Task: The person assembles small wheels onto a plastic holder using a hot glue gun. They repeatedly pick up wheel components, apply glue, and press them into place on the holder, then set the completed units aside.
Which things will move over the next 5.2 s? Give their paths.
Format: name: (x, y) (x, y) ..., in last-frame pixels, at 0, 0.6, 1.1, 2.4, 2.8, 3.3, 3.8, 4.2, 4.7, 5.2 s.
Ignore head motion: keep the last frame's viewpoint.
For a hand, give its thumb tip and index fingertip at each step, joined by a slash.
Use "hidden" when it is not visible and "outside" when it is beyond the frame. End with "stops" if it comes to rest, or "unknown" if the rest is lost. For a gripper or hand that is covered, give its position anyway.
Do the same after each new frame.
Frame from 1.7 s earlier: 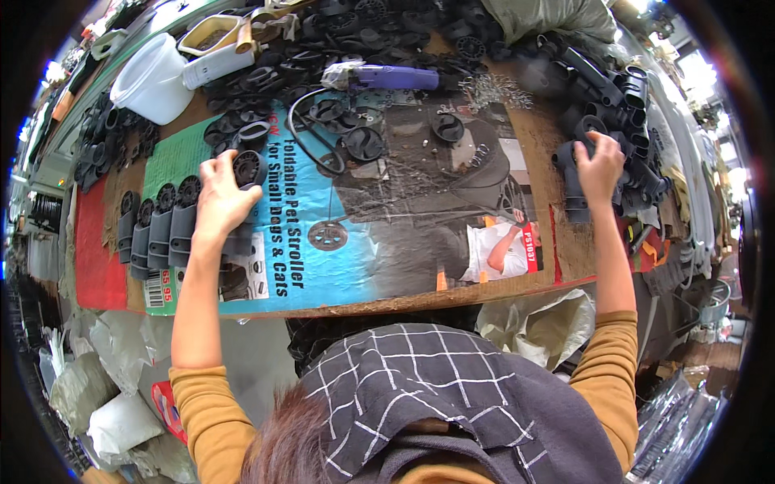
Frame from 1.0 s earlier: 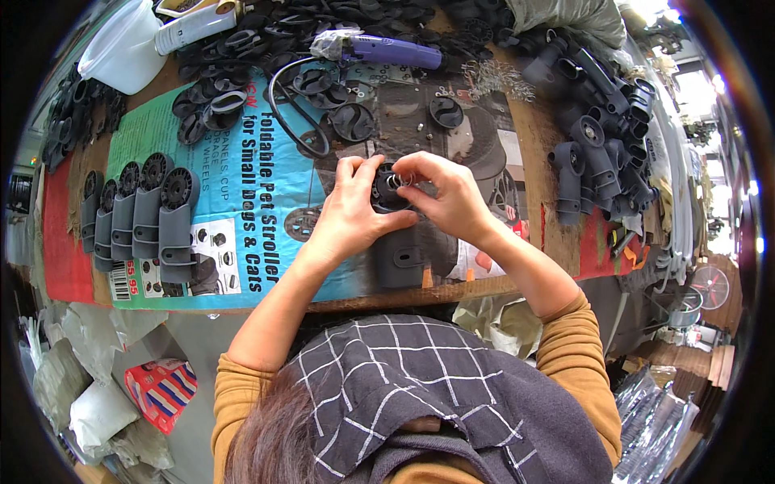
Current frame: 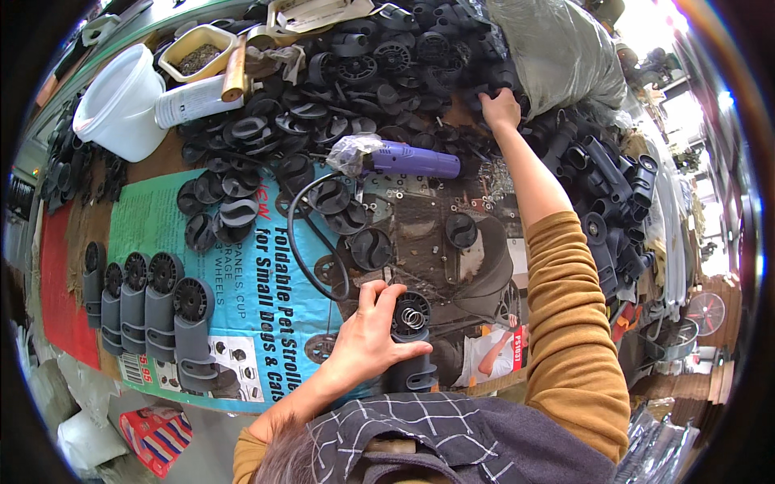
grey plastic holder with round hub: (411, 342) (412, 368) (409, 352) (430, 379) (431, 352) (408, 365) stops
dark round plastic joint cap: (487, 99) (424, 308) (433, 305) (445, 332) (444, 362) hidden hidden hidden hidden hidden
small metal nut: hidden hidden hidden hidden hidden hidden hidden (463, 194) (420, 286) (418, 296)
left hand: (425, 349)/(397, 287) (428, 338)/(409, 278) (407, 338)/(385, 278) (454, 337)/(442, 309) (448, 366)/(424, 331) (430, 325)/(410, 286) stops
right hand: (480, 93)/(497, 92) (441, 330)/(437, 304) (443, 325)/(446, 297) (441, 367)/(431, 320) (431, 362)/(440, 334) (423, 338)/(423, 321) (436, 269)/(433, 268) (465, 195)/(468, 192) (427, 289)/(432, 284) (428, 298)/(428, 295)

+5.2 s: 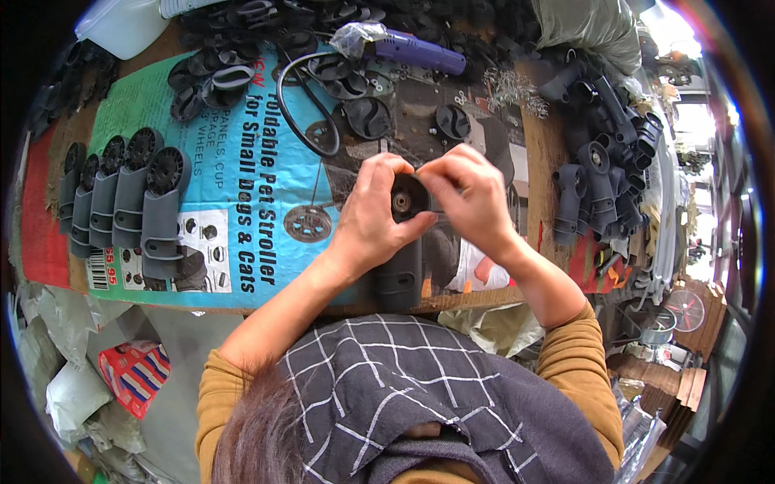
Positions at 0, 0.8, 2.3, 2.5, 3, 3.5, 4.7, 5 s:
grey plastic holder with round hub: (400, 255) (401, 259) (403, 258) (404, 258) (404, 262) (405, 253) (408, 259) (413, 211)
purple corded electric screwdriver: (407, 50) (407, 50) (581, 195) (579, 196) (570, 235) (549, 226) (370, 13) (375, 26)
small metal nut: (417, 173) (411, 199) (414, 200) (411, 200) (406, 201) (404, 197) hidden hidden
left hand: (427, 217)/(407, 168) (421, 209)/(410, 190) (421, 209)/(412, 202) (424, 207)/(415, 199) (421, 210)/(410, 194) (416, 206)/(416, 176) (424, 202)/(412, 170) (401, 157)/(388, 134)
right hand: (427, 176)/(427, 174) (416, 200)/(418, 197) (633, 223)/(581, 120) (627, 233)/(578, 124) (617, 298)/(566, 144) (562, 270)/(516, 127) (376, 33)/outside (403, 242)/(434, 157)

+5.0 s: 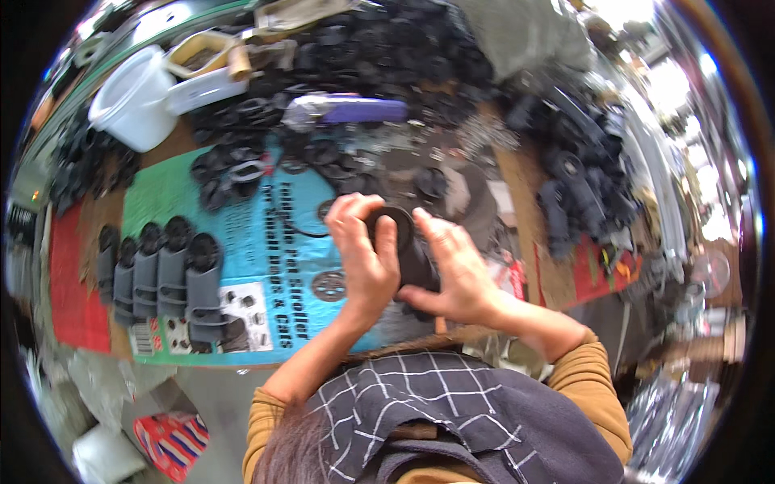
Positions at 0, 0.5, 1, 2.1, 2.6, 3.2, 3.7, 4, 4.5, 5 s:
grey plastic holder with round hub: (411, 260) (542, 218) stops
grey plastic holder with round hub: (203, 286) (196, 276) (304, 288) (402, 281) (400, 278) (401, 287) (402, 290) (402, 291) (405, 295) (419, 295)
dark round plastic joint cap: hidden hidden hidden hidden (447, 67) (412, 240) (412, 235) (399, 245) (402, 250) (420, 250)
small metal coil spring: hidden hidden (467, 151) (396, 233) (396, 233) hidden hidden hidden hidden hidden
left hand: (393, 219)/(379, 203) (202, 279)/(169, 255) (319, 290)/(266, 233) (405, 263)/(378, 217) (413, 272)/(385, 227) (395, 229)/(385, 205) (402, 273)/(376, 223) (395, 262)/(378, 229) (394, 271)/(381, 243) (431, 232)/(412, 241)
right hand: (410, 288)/(419, 213) (537, 217)/(563, 197) (461, 146)/(474, 149) (412, 222)/(411, 199) (451, 68)/(451, 56) (433, 260)/(422, 234) (427, 252)/(423, 219) (416, 255)/(402, 232) (410, 269)/(399, 240) (424, 260)/(427, 229)

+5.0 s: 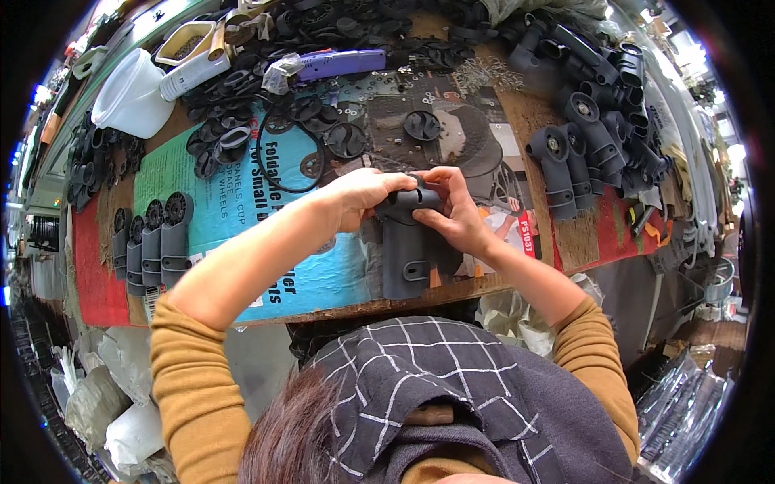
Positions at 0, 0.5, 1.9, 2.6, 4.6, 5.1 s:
grey plastic holder with round hub: (406, 246) (407, 220) (391, 238) (384, 249) stops
dark round plastic joint cap: (411, 198) (426, 250) hidden hidden hidden hidden
left hand: (420, 177)/(405, 190) (439, 242)/(383, 207) (395, 209)/(373, 173) (396, 229)/(384, 188) (406, 212)/(382, 183) (404, 214)/(379, 186)
right hand: (414, 209)/(417, 176) (409, 257)/(411, 220) (385, 185)/(379, 185) (387, 203)/(379, 199) (406, 100)/(414, 100) (431, 88)/(434, 82)

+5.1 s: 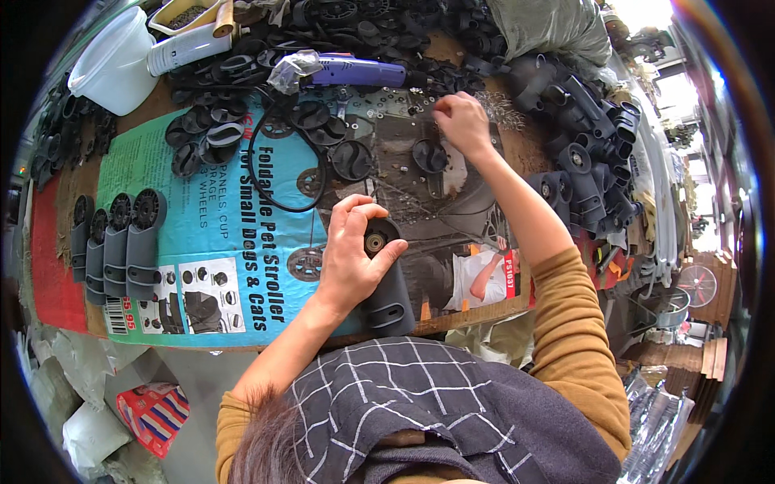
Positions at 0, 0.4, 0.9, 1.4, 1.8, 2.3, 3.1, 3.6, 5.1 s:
purple corded electric screwdriver: (346, 71) (346, 71) (346, 71) (345, 56) (478, 147) (533, 206) (532, 221) (500, 266) (343, 57)
small metal nut: (434, 111) (417, 122) (396, 239) (400, 235) (401, 234) (400, 232) hidden hidden hidden
left hand: (402, 246)/(381, 214) (404, 247)/(384, 213) (399, 243)/(391, 231) (402, 243)/(395, 232) (400, 240)/(394, 232) (400, 240)/(395, 230) (403, 244)/(399, 237) (400, 247)/(389, 237) (400, 234)/(388, 209)
right hand: (435, 112)/(438, 107) (424, 128)/(423, 123) (403, 245)/(414, 234) (374, 77)/(361, 40) (440, 168)/(465, 125) (580, 221)/(537, 138) (586, 252)/(532, 148) (534, 316)/(496, 170) (355, 76)/(369, 41)

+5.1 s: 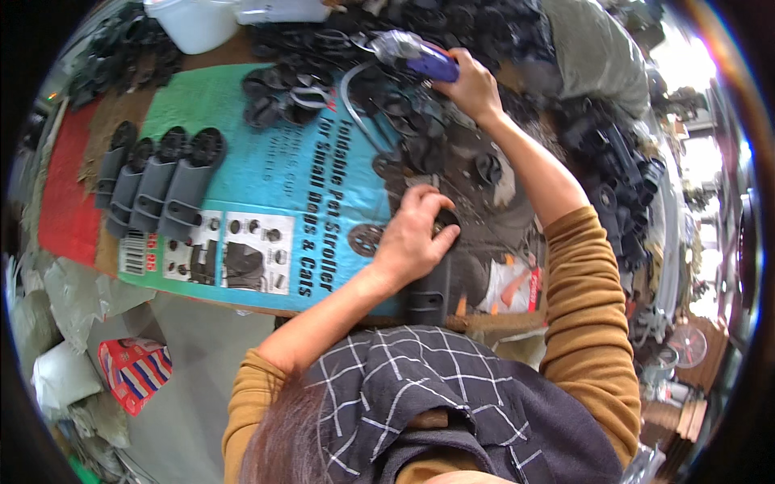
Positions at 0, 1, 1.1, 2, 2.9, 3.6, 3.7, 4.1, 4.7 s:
grey plastic holder with round hub: (430, 278) (558, 204) (556, 204) (549, 204) stops
grey plastic holder with round hub: (191, 181) (188, 186) (237, 220) (432, 260) (426, 264) (422, 262) (425, 257) (439, 266) (425, 266)
purple corded electric screwdriver: (426, 60) (446, 77) stops
dark round plastic joint cap: hidden hidden hidden hidden hidden (534, 92) (535, 86) (456, 214) (451, 211)
small metal coil spring: hidden hidden hidden (510, 130) (434, 219) (429, 228) (429, 228) hidden hidden
left hand: (453, 230)/(446, 206) (197, 176)/(169, 140) (243, 210)/(213, 146) (449, 238)/(435, 186) (436, 252)/(421, 190) (429, 262)/(411, 205) (434, 259)/(415, 202) (447, 202)/(444, 189) (429, 254)/(410, 191)
right hand: (432, 80)/(451, 53) (546, 204)/(582, 187) (548, 197)/(569, 185) (511, 131)/(513, 128) (440, 224)/(437, 208) (536, 95)/(539, 85) (538, 92)/(544, 85) (465, 232)/(467, 191) (456, 229)/(459, 196)

